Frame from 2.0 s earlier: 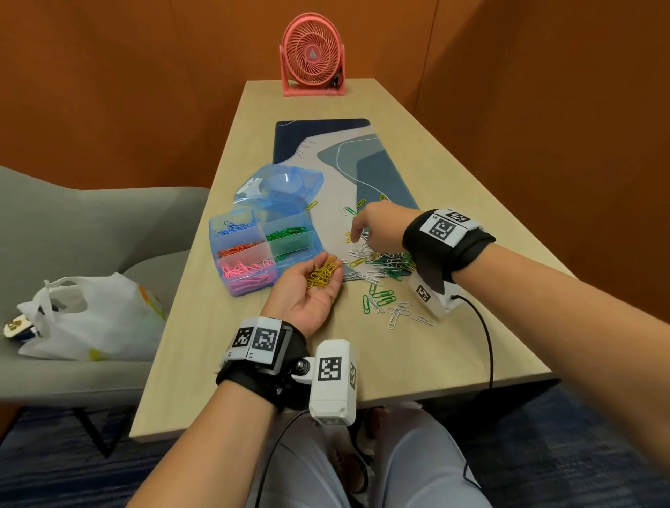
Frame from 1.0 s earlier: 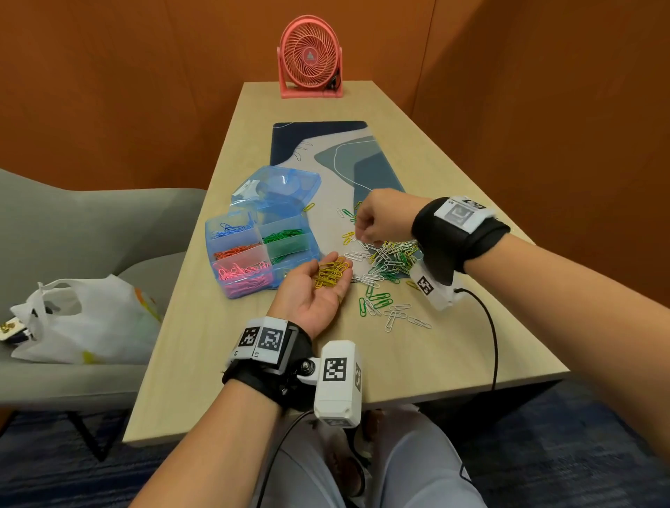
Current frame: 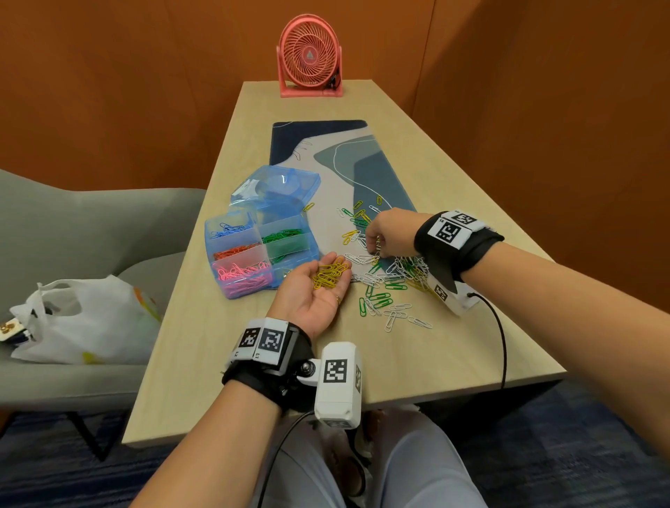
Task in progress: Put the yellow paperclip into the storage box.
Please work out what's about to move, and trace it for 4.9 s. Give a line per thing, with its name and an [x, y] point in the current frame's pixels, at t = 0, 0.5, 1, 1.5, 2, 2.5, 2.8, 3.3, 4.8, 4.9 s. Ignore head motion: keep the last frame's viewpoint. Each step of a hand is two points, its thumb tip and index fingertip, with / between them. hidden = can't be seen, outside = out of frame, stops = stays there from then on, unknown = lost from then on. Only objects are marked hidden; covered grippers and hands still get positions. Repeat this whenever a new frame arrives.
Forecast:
bunch of yellow paperclips: [329, 274] [330, 276] [341, 268] [337, 267] [342, 264] [341, 266] [354, 270] [369, 278] [357, 276] [354, 272]
left hand: [318, 263]/[338, 257] [321, 265]/[341, 258] [330, 258]/[351, 252] [328, 257]/[349, 252] [333, 252]/[354, 249] [333, 253]/[356, 249] [348, 254]/[369, 251] [360, 264]/[385, 261] [347, 261]/[372, 257] [343, 258]/[368, 255]
right hand: [383, 253]/[372, 250] [392, 244]/[390, 248] [357, 223]/[355, 229] [363, 239]/[362, 232] [352, 235]/[349, 236] [352, 234]/[352, 236] [354, 253]/[348, 245] [417, 288]/[437, 284] [407, 267]/[402, 268] [410, 265]/[409, 269]

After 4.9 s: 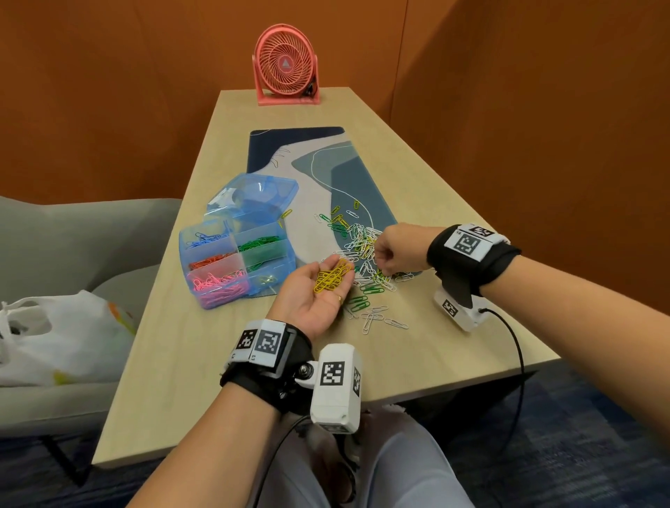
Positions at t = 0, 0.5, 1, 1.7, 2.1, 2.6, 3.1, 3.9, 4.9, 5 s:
bunch of yellow paperclips: [331, 277] [331, 271] [342, 270] [334, 274] [333, 274] [332, 274] [345, 276] [342, 285] [322, 264] [324, 264]
left hand: [319, 263]/[343, 259] [320, 258]/[343, 254] [333, 257]/[353, 254] [325, 262]/[347, 257] [325, 262]/[347, 257] [324, 262]/[346, 257] [334, 262]/[355, 259] [332, 270]/[357, 267] [315, 254]/[333, 248] [317, 252]/[335, 247]
right hand: [386, 267]/[386, 271] [387, 260]/[381, 264] [360, 241]/[352, 245] [392, 263]/[383, 264] [394, 267]/[393, 268] [390, 286]/[383, 282] [365, 260]/[357, 260] [424, 281]/[425, 284] [382, 239]/[357, 248] [382, 229]/[366, 237]

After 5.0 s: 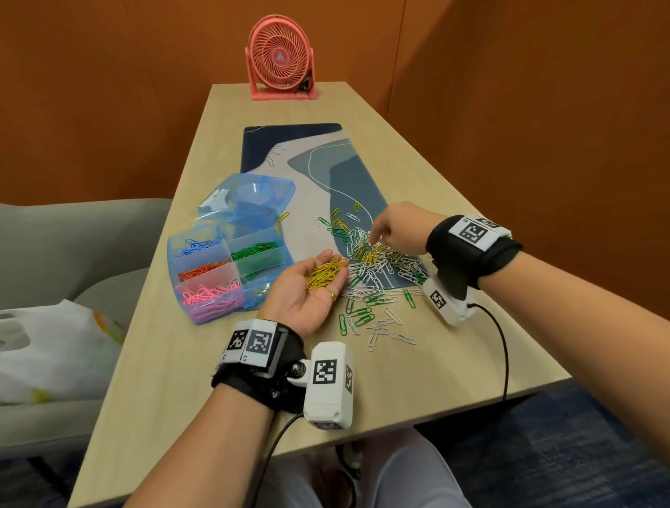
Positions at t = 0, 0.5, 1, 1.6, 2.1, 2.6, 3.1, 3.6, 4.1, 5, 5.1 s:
right hand: [386, 235]/[369, 243] [392, 246]/[387, 249] [369, 260]/[365, 251] [374, 249]/[379, 252] [349, 239]/[338, 241] [373, 260]/[376, 262] [368, 245]/[356, 246] [366, 239]/[369, 239] [366, 230]/[360, 231] [385, 238]/[389, 242] [378, 246]/[385, 244]

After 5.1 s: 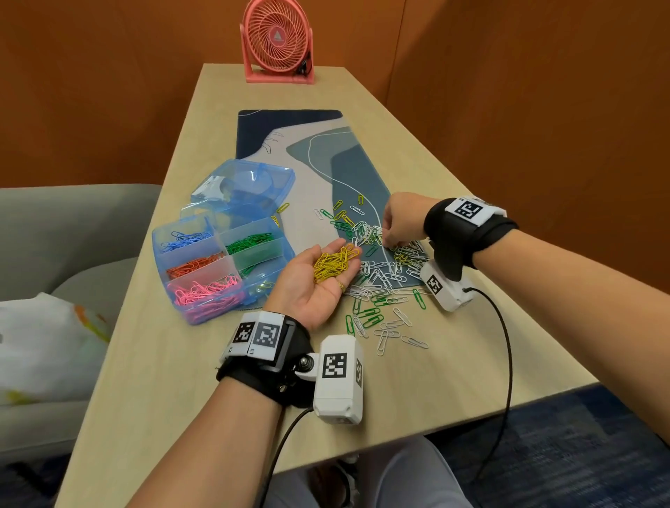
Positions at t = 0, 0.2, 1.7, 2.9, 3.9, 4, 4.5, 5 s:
right hand: [385, 241]/[391, 239] [384, 244]/[388, 242] [420, 242]/[413, 246] [409, 252]/[416, 254] [404, 262]/[408, 264] [404, 251]/[408, 256] [398, 236]/[399, 234] [399, 236]/[403, 236]

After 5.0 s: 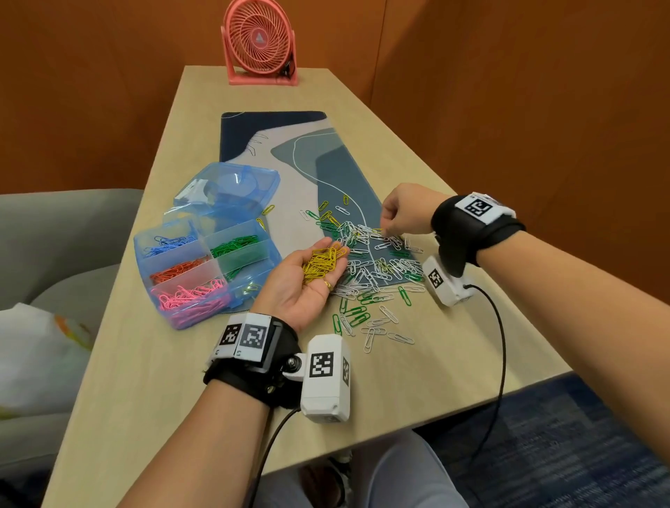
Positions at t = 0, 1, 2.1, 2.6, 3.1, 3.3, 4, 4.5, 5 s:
right hand: [384, 235]/[387, 235] [380, 245]/[374, 241] [378, 230]/[355, 241] [371, 225]/[372, 227] [351, 240]/[358, 235] [363, 226]/[365, 228] [369, 237]/[375, 235] [355, 230]/[354, 230] [351, 224]/[352, 223]

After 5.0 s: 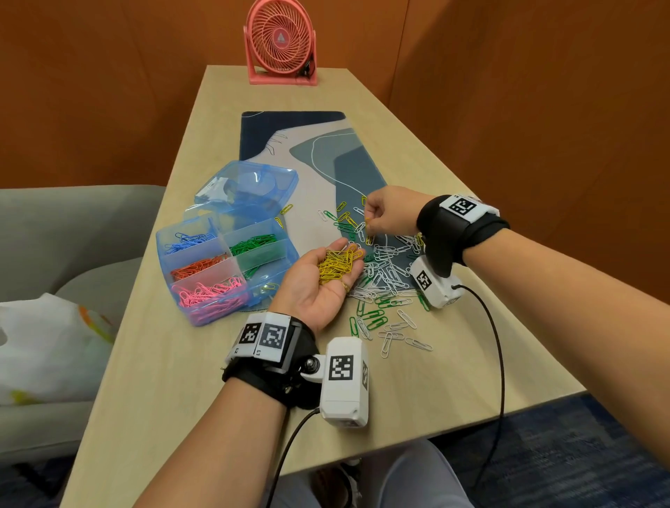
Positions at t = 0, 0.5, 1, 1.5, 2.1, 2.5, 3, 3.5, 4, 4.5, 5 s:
yellow paperclip: [350, 220] [350, 220] [350, 220] [350, 220] [350, 220] [350, 220] [339, 206] [337, 208] [335, 202] hidden hidden
right hand: [369, 226]/[371, 224] [380, 226]/[373, 229] [377, 232]/[378, 238] [363, 213]/[363, 222] [351, 222]/[358, 217] [352, 219]/[357, 212] [350, 211]/[347, 205] [346, 216]/[350, 209] [349, 217]/[349, 215] [376, 194]/[373, 201] [374, 207]/[372, 203]

